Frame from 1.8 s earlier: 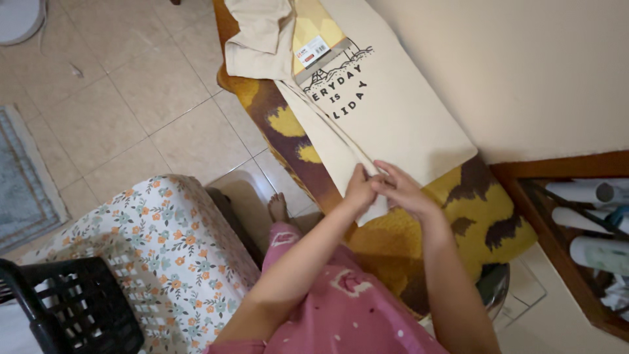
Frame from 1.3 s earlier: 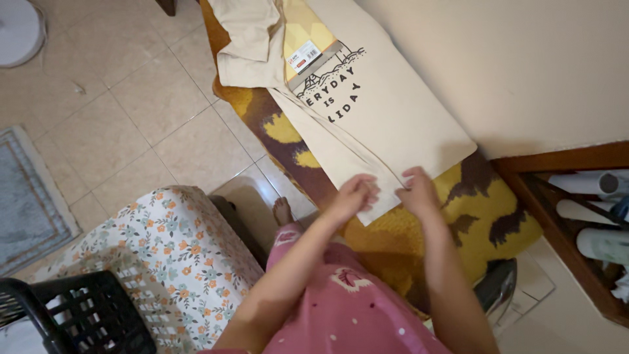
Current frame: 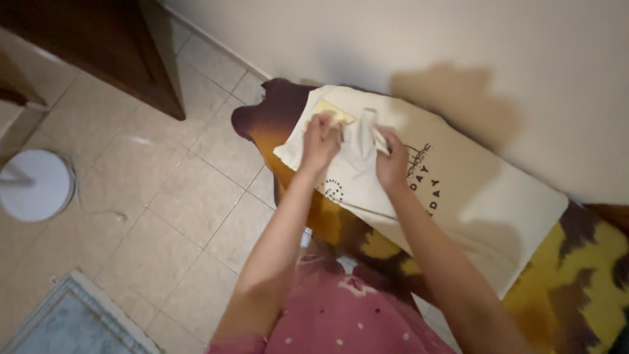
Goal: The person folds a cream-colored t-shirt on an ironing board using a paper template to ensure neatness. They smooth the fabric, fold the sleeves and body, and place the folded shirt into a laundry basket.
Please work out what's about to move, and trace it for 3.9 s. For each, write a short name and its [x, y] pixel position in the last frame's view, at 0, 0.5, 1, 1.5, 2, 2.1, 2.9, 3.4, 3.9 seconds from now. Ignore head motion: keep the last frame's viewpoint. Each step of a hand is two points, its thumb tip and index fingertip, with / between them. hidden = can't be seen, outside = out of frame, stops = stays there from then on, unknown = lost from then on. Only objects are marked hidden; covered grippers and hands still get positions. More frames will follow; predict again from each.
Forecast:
left hand: [338, 128]/[332, 120] [320, 123]/[317, 114] [317, 120]/[311, 110] [398, 194]/[416, 177] [446, 229]/[441, 219] [447, 232]/[447, 222] [425, 198]/[420, 185] [440, 207]/[436, 192] [464, 220]/[459, 210]
right hand: [376, 147]/[376, 130] [385, 123]/[387, 118] [387, 114]/[390, 114] [446, 223]/[445, 209] [480, 250]/[484, 248] [486, 247]/[490, 246] [466, 227]/[477, 219] [479, 258]/[498, 254] [512, 260]/[523, 257]

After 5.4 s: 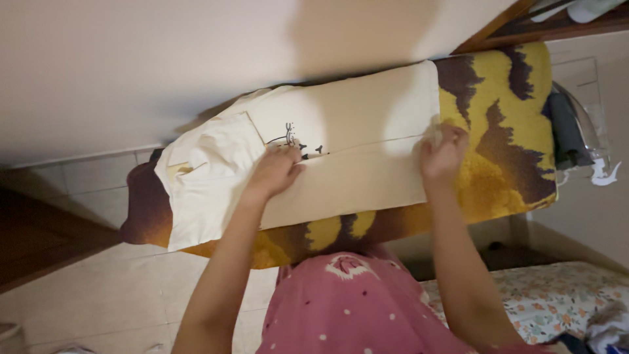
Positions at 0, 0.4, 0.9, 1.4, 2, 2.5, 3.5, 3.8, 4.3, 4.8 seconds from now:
left hand: [303, 167]/[296, 161] [303, 165]/[291, 161] [332, 162]/[327, 150] [401, 143]/[394, 137] [389, 186]/[393, 162] [304, 176]/[299, 160] [296, 163]/[279, 156] [298, 170]/[279, 161] [291, 161]/[272, 141] [362, 153]/[357, 139]
right hand: [429, 139]/[435, 130] [331, 163]/[330, 153] [386, 146]/[384, 139] [425, 138]/[428, 132] [392, 181]/[399, 154] [358, 162]/[351, 148] [361, 161]/[362, 143] [335, 156]/[339, 150] [333, 149]/[333, 145] [415, 143]/[419, 126]

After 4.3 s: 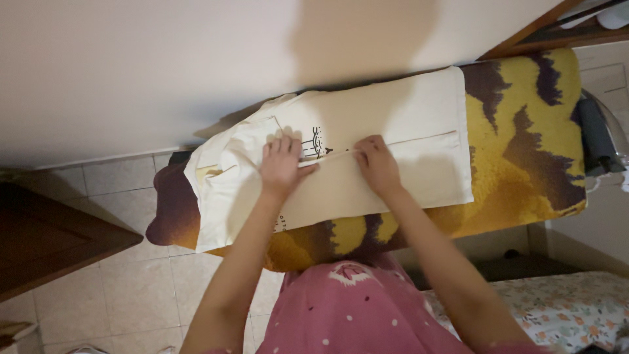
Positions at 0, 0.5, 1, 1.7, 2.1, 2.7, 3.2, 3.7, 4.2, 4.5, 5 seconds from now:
cream printed t-shirt: [334, 154] [333, 153] [336, 155] [339, 154] [341, 161] [319, 170] [323, 172] [347, 151] [329, 165] [334, 165] [334, 167]
left hand: [315, 165]/[297, 146] [386, 158]/[381, 144] [404, 146]/[401, 132] [365, 193]/[352, 164] [247, 206]/[235, 194] [211, 230]/[207, 236] [213, 212]/[199, 209] [237, 186]/[263, 171] [211, 189]/[239, 170] [237, 200]/[236, 183] [222, 213]/[216, 189]
right hand: [358, 154]/[358, 150] [440, 148]/[444, 131] [449, 135]/[456, 130] [391, 169]/[392, 151] [282, 154]/[287, 148] [236, 166]/[236, 155] [221, 148]/[216, 132] [284, 132]/[295, 114] [296, 189]/[290, 187] [293, 191]/[298, 178] [298, 189]/[293, 182]

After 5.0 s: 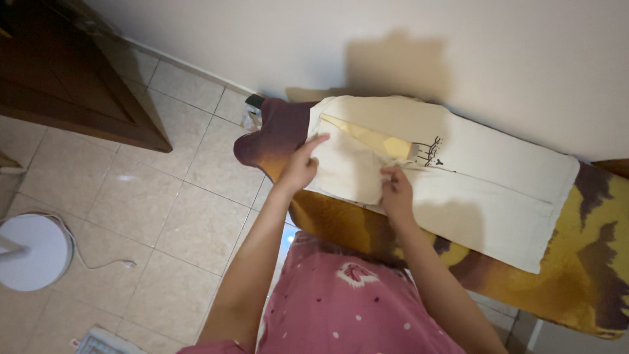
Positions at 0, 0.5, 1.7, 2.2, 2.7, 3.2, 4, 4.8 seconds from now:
left hand: [313, 160]/[325, 137] [325, 133]/[319, 115] [381, 186]/[385, 166] [338, 186]/[333, 166] [303, 171]/[296, 166] [375, 167]/[366, 148] [391, 175]/[385, 148] [461, 210]/[467, 184]
right hand: [383, 180]/[382, 172] [386, 166]/[396, 166] [381, 179]/[383, 172] [376, 178]/[381, 173] [368, 196]/[381, 168] [386, 177]/[393, 177] [405, 168]/[401, 159] [464, 211]/[479, 190]

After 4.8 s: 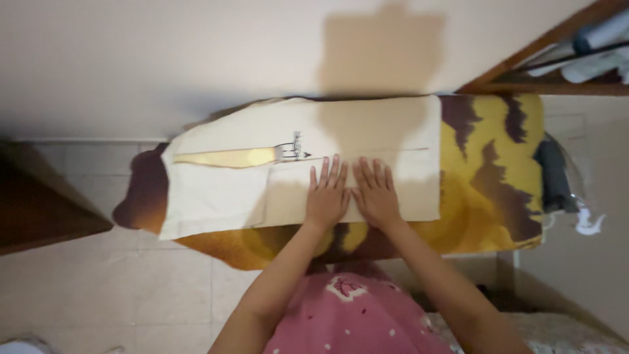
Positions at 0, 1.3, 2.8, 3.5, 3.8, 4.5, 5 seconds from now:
cream printed t-shirt: [310, 162] [304, 168] [295, 163] [287, 166] [299, 171] [301, 180] [307, 182]
left hand: [349, 190]/[344, 163] [236, 221]/[215, 206] [186, 141]/[184, 137] [178, 146]/[173, 142] [251, 182]/[271, 181] [228, 200]/[212, 188] [225, 225]/[221, 226]
right hand: [353, 190]/[357, 164] [253, 220]/[238, 204] [218, 136]/[218, 119] [254, 167]/[259, 156] [248, 192]/[257, 184] [267, 191]/[263, 192] [263, 209]/[273, 206]

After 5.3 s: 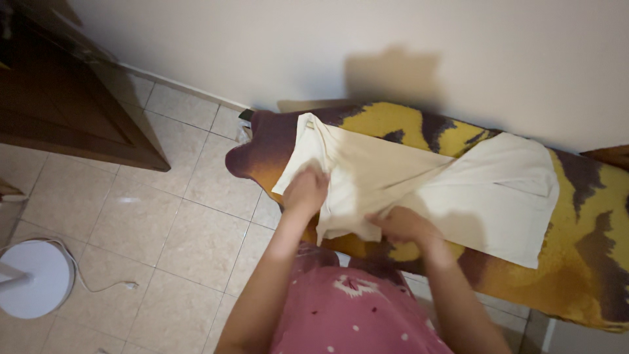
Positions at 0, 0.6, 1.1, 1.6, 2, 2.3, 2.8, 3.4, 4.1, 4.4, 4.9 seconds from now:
cream printed t-shirt: [413, 189] [417, 186] [419, 188] [415, 189] [395, 186] [416, 189] [421, 191] [429, 192] [418, 185] [408, 185] [413, 186]
left hand: [328, 176]/[316, 174] [307, 156]/[295, 147] [319, 140]/[299, 121] [429, 181]/[418, 171] [513, 161]/[505, 147] [529, 211]/[528, 200] [529, 243]/[542, 231] [524, 254]/[530, 237] [427, 206]/[418, 204] [414, 182]/[410, 183] [414, 199]/[393, 201]
right hand: [369, 215]/[389, 234] [317, 183]/[314, 159] [317, 182]/[313, 169] [461, 175]/[461, 173] [517, 188]/[502, 184] [560, 200]/[519, 197] [542, 199]/[522, 195] [518, 238]/[542, 216] [484, 244]/[488, 226] [453, 214]/[451, 196] [463, 222]/[453, 207]

